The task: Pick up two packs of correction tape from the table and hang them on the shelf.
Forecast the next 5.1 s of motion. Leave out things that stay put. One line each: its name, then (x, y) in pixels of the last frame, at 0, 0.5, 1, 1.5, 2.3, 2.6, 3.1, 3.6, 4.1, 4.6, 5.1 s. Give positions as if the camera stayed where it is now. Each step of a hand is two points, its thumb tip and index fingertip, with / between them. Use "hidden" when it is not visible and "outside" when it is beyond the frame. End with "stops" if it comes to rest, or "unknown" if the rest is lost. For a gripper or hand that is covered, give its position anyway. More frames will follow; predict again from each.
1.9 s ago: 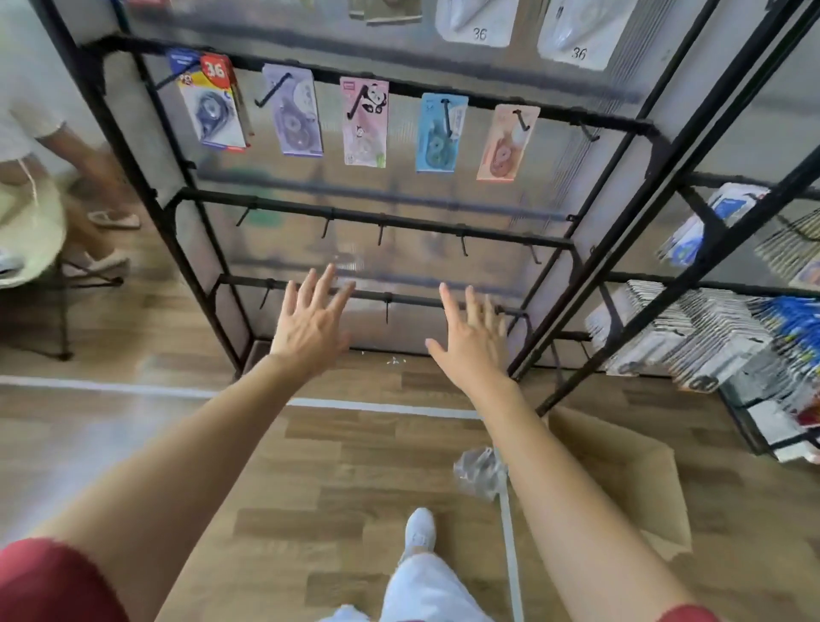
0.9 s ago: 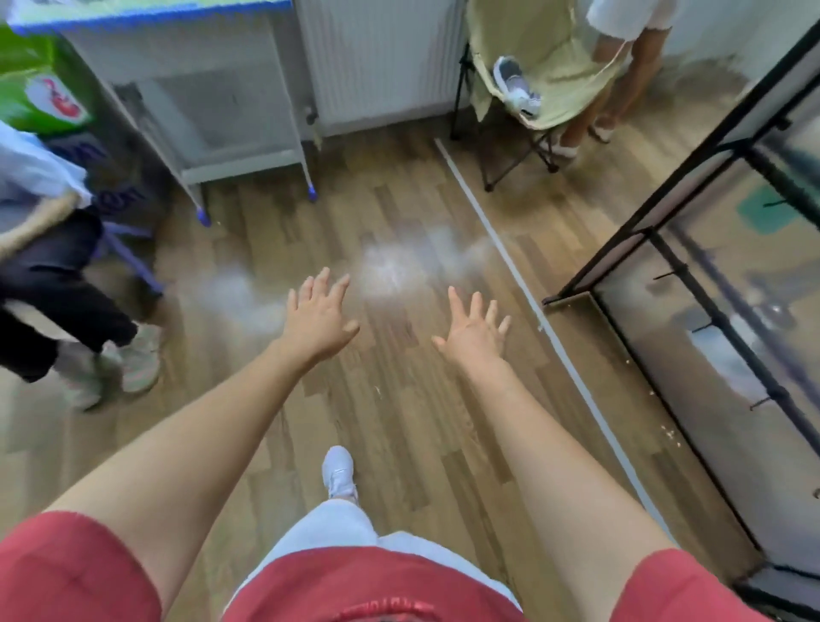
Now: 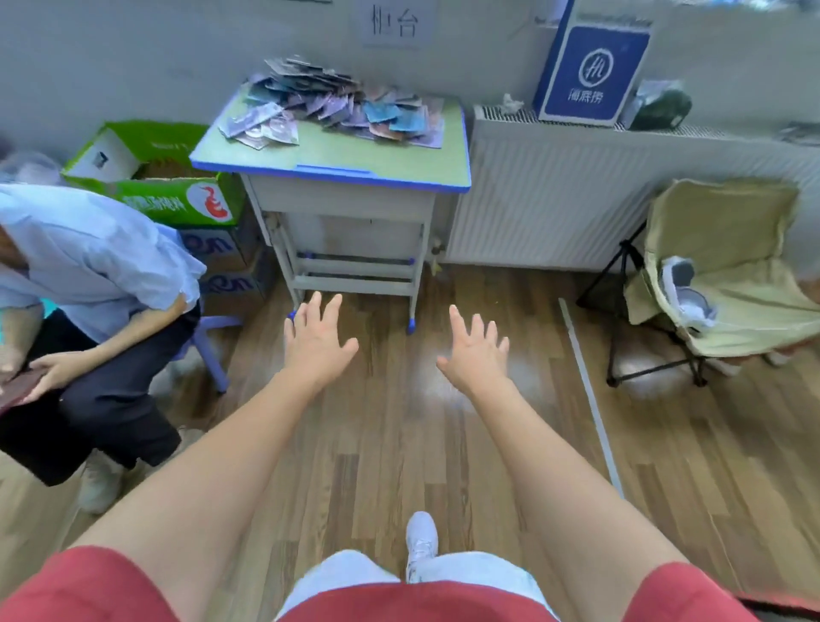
purple correction tape pack: (250, 119) (250, 119) (250, 119) (250, 119) (254, 115) (251, 115) (251, 128) (251, 150) (294, 214) (324, 300) (477, 528)
pink panda correction tape pack: (282, 128) (282, 128) (282, 128) (282, 128) (287, 130) (291, 140) (297, 150) (318, 174) (369, 235) (409, 357) outside
left hand: (350, 333)/(334, 289) (305, 212)/(285, 182) (253, 145)/(239, 120) (250, 132)/(237, 112) (256, 121)/(248, 116) (254, 118)/(251, 118) (261, 142)/(248, 120) (266, 168)/(248, 141) (311, 232)/(294, 201) (337, 326)/(336, 283) (474, 564)/(501, 495)
right hand: (438, 351)/(457, 301) (387, 221)/(398, 187) (303, 149)/(314, 127) (254, 133)/(272, 129) (265, 134)/(287, 131) (273, 143)/(287, 146) (278, 154)/(298, 136) (301, 184)/(318, 163) (346, 243)/(369, 222) (372, 368)/(409, 350) outside

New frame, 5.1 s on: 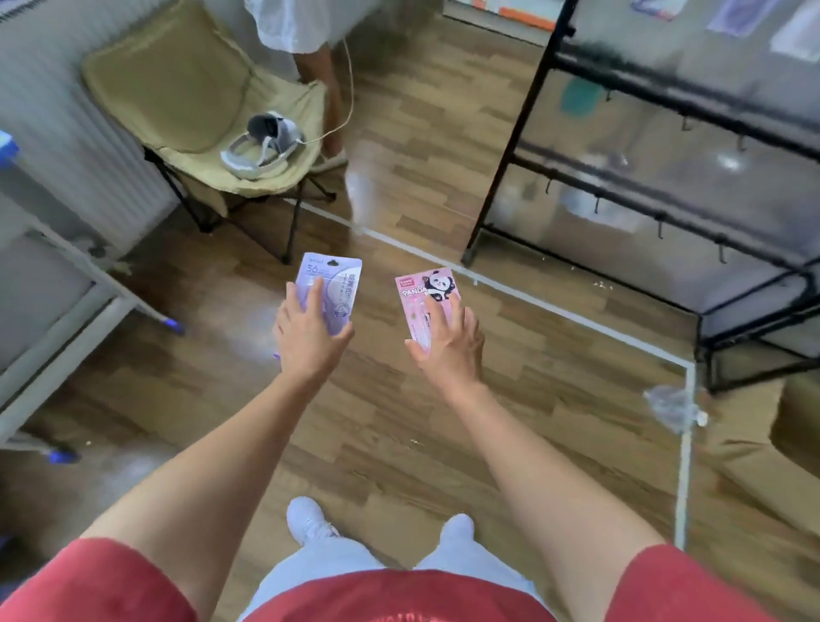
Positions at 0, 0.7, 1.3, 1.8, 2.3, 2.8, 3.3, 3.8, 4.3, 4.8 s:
purple correction tape pack: (322, 303) (626, 182) (724, 68) (760, 16) (748, 16) outside outside stops
pink panda correction tape pack: (432, 312) (751, 232) outside outside outside outside outside outside outside outside
left hand: (347, 321)/(316, 278) (653, 206)/(644, 151) (755, 93)/(754, 36) (800, 36)/outside (788, 31)/outside (775, 5)/outside (777, 15)/outside (778, 49)/outside (804, 21)/outside outside
right hand: (408, 336)/(429, 296) (703, 252)/(749, 224) (784, 144)/outside (809, 113)/outside (800, 101)/outside outside outside outside outside (819, 58)/outside

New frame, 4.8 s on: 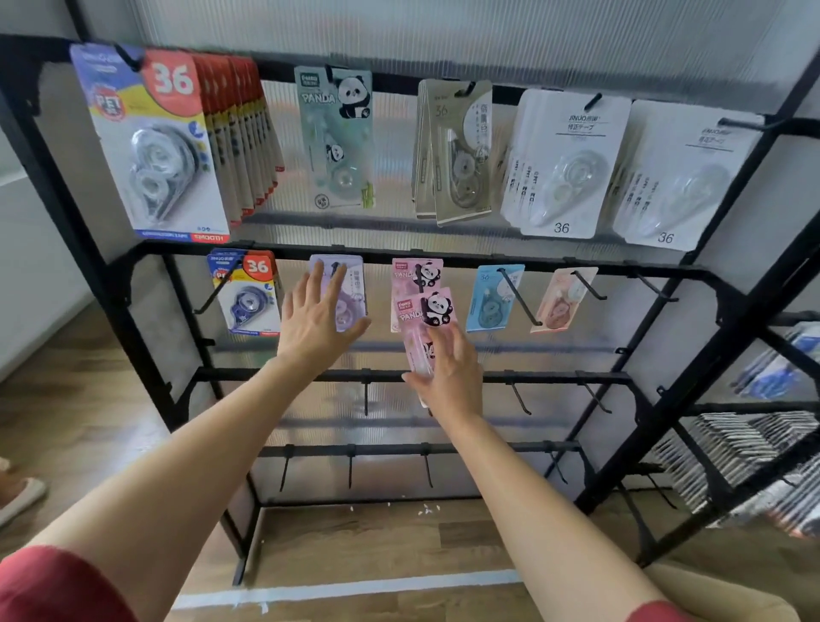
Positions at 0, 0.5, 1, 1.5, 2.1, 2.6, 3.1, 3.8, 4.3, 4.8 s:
pink panda correction tape pack: (429, 333) (424, 309) (418, 297) stops
left hand: (367, 314)/(338, 257) (372, 294)/(352, 246) (368, 295)/(350, 249) (363, 322)/(352, 268) (354, 578)/(340, 499) outside unknown
right hand: (403, 374)/(428, 328) (397, 341)/(425, 298) (402, 335)/(416, 287) (417, 385)/(431, 344) (452, 576)/(454, 508) outside unknown

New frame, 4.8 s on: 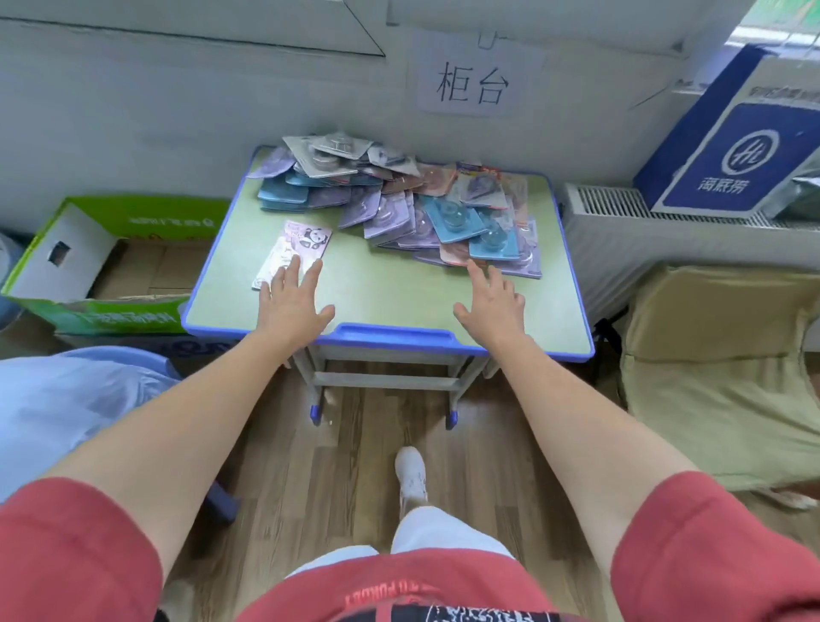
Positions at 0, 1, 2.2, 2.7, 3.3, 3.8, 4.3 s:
pink panda correction tape pack: (292, 255) (297, 262) (336, 426) outside outside hidden hidden
blue correction tape pack: (454, 218) (456, 219) (537, 475) outside hidden hidden hidden
left hand: (328, 301)/(312, 255) (319, 270)/(308, 243) (366, 433)/(362, 382) outside/(507, 611) outside unknown
right hand: (458, 301)/(474, 259) (439, 250)/(462, 216) (503, 501)/(549, 461) outside unknown

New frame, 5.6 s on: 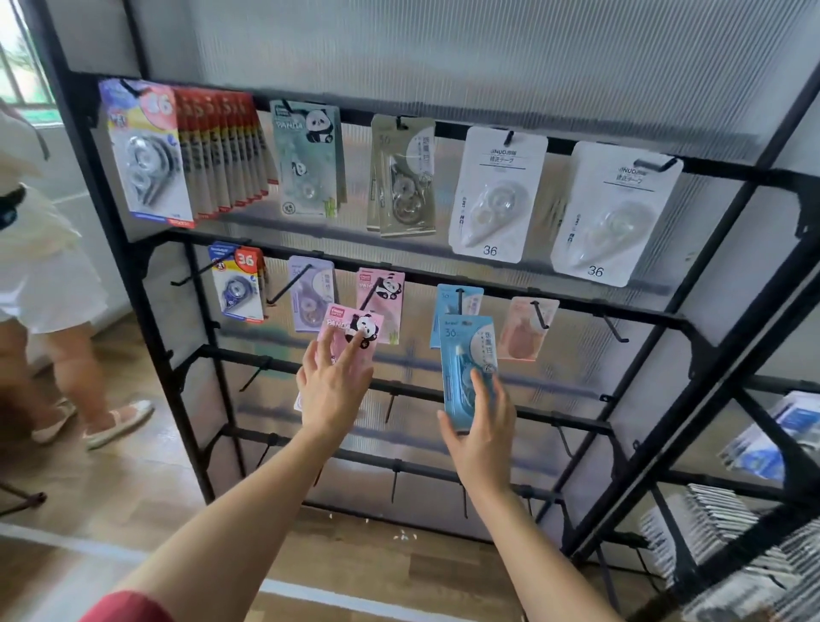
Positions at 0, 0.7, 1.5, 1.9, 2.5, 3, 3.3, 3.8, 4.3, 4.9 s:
pink panda correction tape pack: (341, 357) (361, 316) (377, 307) stops
blue correction tape pack: (470, 373) (469, 353) (468, 372) (463, 370) (460, 384) (460, 338) (463, 329) (454, 324) stops
left hand: (368, 365)/(357, 328) (379, 323)/(376, 290) (371, 342)/(363, 292) (379, 362)/(372, 314) (384, 367)/(379, 320) (397, 365)/(391, 315) (395, 353)/(388, 303) (378, 372)/(373, 322) (342, 451)/(337, 394) outside
right hand: (440, 406)/(471, 371) (431, 380)/(468, 345) (422, 391)/(463, 361) (420, 398)/(457, 365) (416, 411)/(455, 377) (428, 369)/(457, 332) (435, 361)/(458, 322) (429, 382)/(451, 343) (428, 480)/(450, 433) outside

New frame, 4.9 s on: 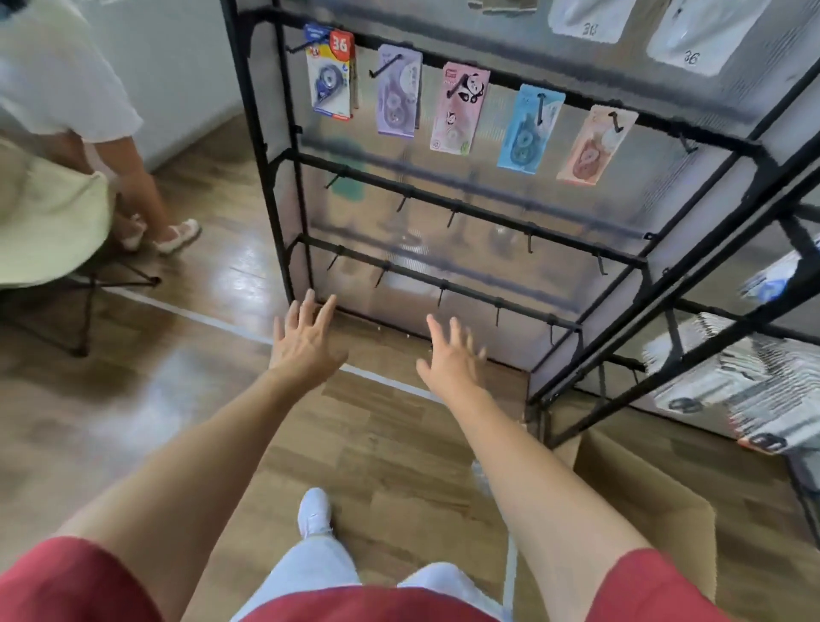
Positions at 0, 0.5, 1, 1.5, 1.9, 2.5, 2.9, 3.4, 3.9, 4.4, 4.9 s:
left hand: (344, 345)/(330, 290) (40, 469)/outside outside outside outside outside outside outside outside outside outside
right hand: (422, 357)/(432, 313) (190, 421)/(189, 365) outside outside outside outside outside outside outside outside outside

